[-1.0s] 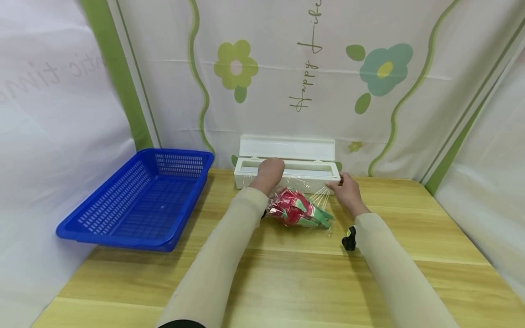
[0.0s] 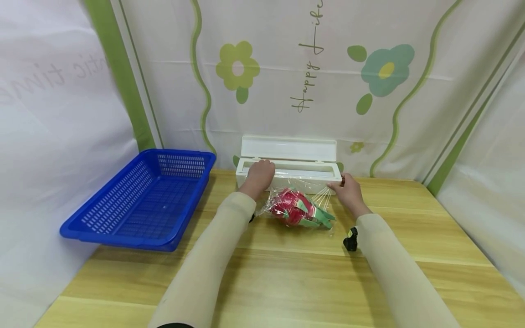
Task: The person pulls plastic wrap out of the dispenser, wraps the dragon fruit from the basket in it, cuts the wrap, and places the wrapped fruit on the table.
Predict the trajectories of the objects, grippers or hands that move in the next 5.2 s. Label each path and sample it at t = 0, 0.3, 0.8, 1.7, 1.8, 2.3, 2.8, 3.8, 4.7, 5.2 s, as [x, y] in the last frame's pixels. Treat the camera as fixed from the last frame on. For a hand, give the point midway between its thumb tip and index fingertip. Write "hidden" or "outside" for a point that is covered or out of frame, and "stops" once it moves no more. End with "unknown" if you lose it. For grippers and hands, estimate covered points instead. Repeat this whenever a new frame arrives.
left hand: [268, 173] [266, 171] [263, 171] [258, 169] [256, 169] [242, 170] [235, 170] [235, 170] [241, 170] [248, 173]

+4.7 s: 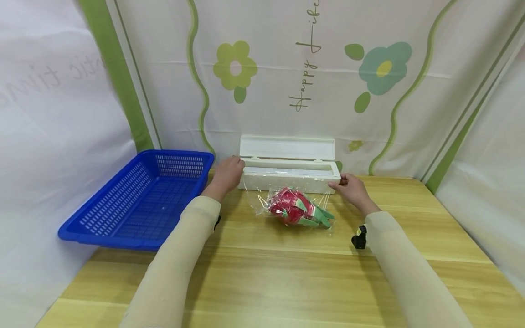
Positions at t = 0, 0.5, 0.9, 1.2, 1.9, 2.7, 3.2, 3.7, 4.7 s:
left hand: [239, 170] [247, 172] [248, 173] [247, 173] [248, 174] [246, 175] [245, 175] [244, 175] [241, 184]
right hand: [337, 180] [337, 180] [338, 181] [337, 187] [332, 184] [331, 181] [335, 183] [337, 187] [338, 198]

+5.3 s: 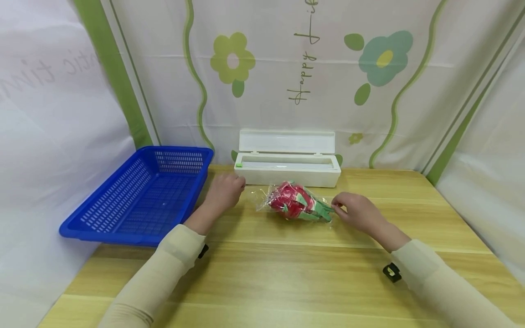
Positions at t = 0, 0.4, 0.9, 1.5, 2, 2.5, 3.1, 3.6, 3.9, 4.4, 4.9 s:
left hand: [239, 187] [244, 187] [266, 187] [273, 192] [271, 194] [271, 198] [269, 196] [261, 191] [257, 189] [263, 184] [270, 204]
right hand: [335, 208] [335, 208] [324, 198] [310, 208] stops

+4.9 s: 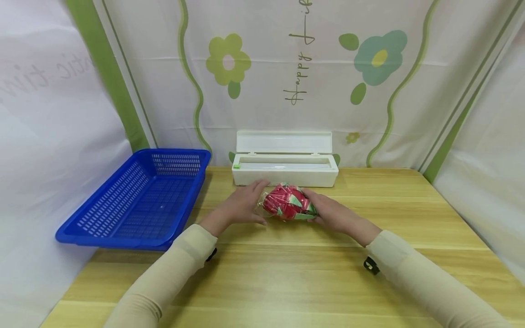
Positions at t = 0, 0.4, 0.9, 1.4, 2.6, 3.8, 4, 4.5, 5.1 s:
left hand: [268, 204] [265, 199] [266, 195] [261, 198] [267, 198] [263, 202] [262, 202] [259, 202] [258, 203]

